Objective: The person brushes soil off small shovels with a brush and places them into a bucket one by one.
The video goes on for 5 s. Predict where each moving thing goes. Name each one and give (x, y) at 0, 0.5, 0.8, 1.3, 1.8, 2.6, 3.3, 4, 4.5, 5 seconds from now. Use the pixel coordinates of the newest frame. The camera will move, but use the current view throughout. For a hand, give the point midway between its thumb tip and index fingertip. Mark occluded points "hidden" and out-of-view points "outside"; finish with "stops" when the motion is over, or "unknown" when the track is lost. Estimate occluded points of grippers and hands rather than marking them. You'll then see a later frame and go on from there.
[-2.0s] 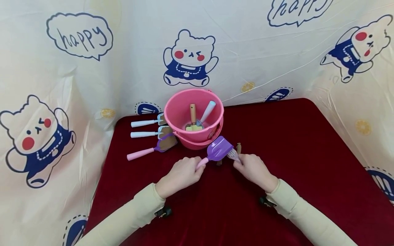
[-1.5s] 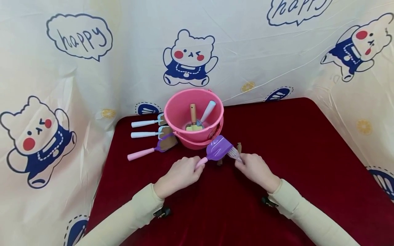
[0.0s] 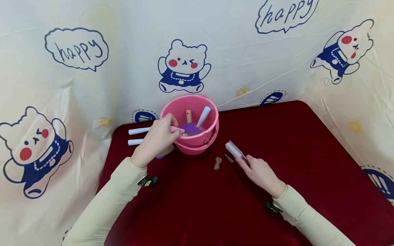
purple shovel with pink handle: (187, 130) (178, 130) (178, 128) (193, 124) stops
purple shovel with pink handle: (163, 154) (163, 154) (163, 154) (163, 154) (157, 152) (158, 153) (159, 159) (180, 170) (196, 170) (205, 167)
pink scrubbing brush: (236, 152) (234, 152) (234, 152) (231, 154) (229, 154) (230, 156) (229, 158) (228, 158) (226, 157) (218, 165)
left hand: (172, 129) (175, 129) (164, 117) (150, 132) (143, 154) (142, 161) (144, 168) (160, 178) (176, 180) (189, 178)
right hand: (236, 164) (235, 164) (235, 165) (232, 165) (231, 164) (234, 164) (235, 166) (234, 165) (232, 166) (224, 173)

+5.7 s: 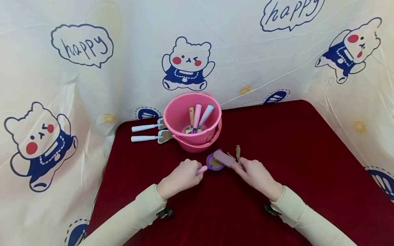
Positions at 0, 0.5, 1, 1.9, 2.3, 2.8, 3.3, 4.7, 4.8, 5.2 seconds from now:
pink scrubbing brush: (227, 161) (225, 160) (225, 158) (225, 155) (219, 161) (217, 162) (218, 161) (217, 163) (219, 162) (217, 164)
right hand: (231, 171) (228, 170) (227, 168) (227, 166) (223, 170) stops

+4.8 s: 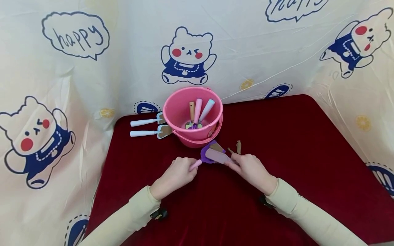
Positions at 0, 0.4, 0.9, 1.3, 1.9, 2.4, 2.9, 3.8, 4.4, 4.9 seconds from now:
pink scrubbing brush: (220, 159) (218, 161) (223, 155) (223, 154) (220, 152) (218, 157) (218, 157) (225, 150) (224, 150) (233, 144)
right hand: (225, 166) (224, 167) (226, 164) (226, 163) (223, 162) (222, 165) (222, 165) (227, 160) (226, 160) (235, 154)

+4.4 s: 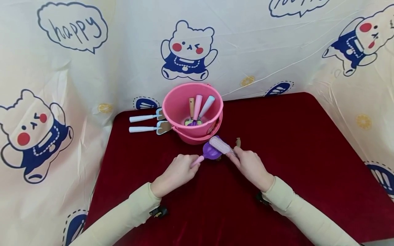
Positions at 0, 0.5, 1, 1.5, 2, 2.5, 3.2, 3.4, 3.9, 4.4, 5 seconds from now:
purple shovel with pink handle: (209, 152) (210, 153) (212, 149) (213, 149) (216, 148) stops
pink scrubbing brush: (224, 148) (233, 141) (233, 152) (228, 156) (229, 156) (225, 158) (231, 154) (235, 152) (237, 151) stops
right hand: (225, 158) (235, 151) (232, 160) (229, 164) (229, 164) (228, 166) (231, 163) (234, 161) (237, 161) (237, 158) (239, 158)

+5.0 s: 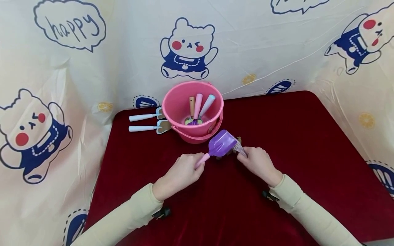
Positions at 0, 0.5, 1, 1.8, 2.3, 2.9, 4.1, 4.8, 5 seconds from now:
purple shovel with pink handle: (218, 147) (203, 132) (187, 114) (179, 116) (176, 117) (174, 115) stops
pink scrubbing brush: (239, 148) (235, 145) (236, 146) (236, 149) (236, 152) (234, 153) (231, 156) (229, 155) (228, 155)
light blue trowel: (153, 128) (153, 128) (153, 128) (153, 128) (153, 128) (153, 128) (156, 130) (156, 143) (159, 147)
left hand: (198, 165) (183, 149) (173, 124) (167, 111) (165, 103) (149, 113) (143, 137) (142, 148) (144, 153)
right hand: (240, 158) (238, 157) (236, 158) (237, 160) (238, 163) (236, 164) (236, 164) (233, 163) (232, 164)

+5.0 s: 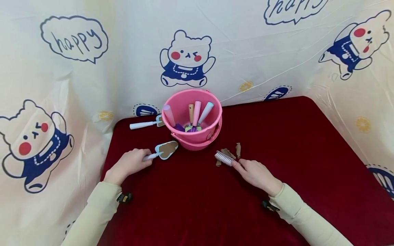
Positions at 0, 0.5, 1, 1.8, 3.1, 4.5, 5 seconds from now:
pink scrubbing brush: (227, 160) (225, 161) (223, 156) (217, 161) (216, 160) (219, 155) (219, 156)
light blue trowel: (159, 153) (170, 165) (188, 167) (206, 163) (205, 159) stops
left hand: (145, 160) (153, 172) (173, 174) (193, 169) (193, 166) stops
right hand: (231, 169) (231, 168) (228, 163) (220, 171) (221, 170) (220, 166) (220, 166)

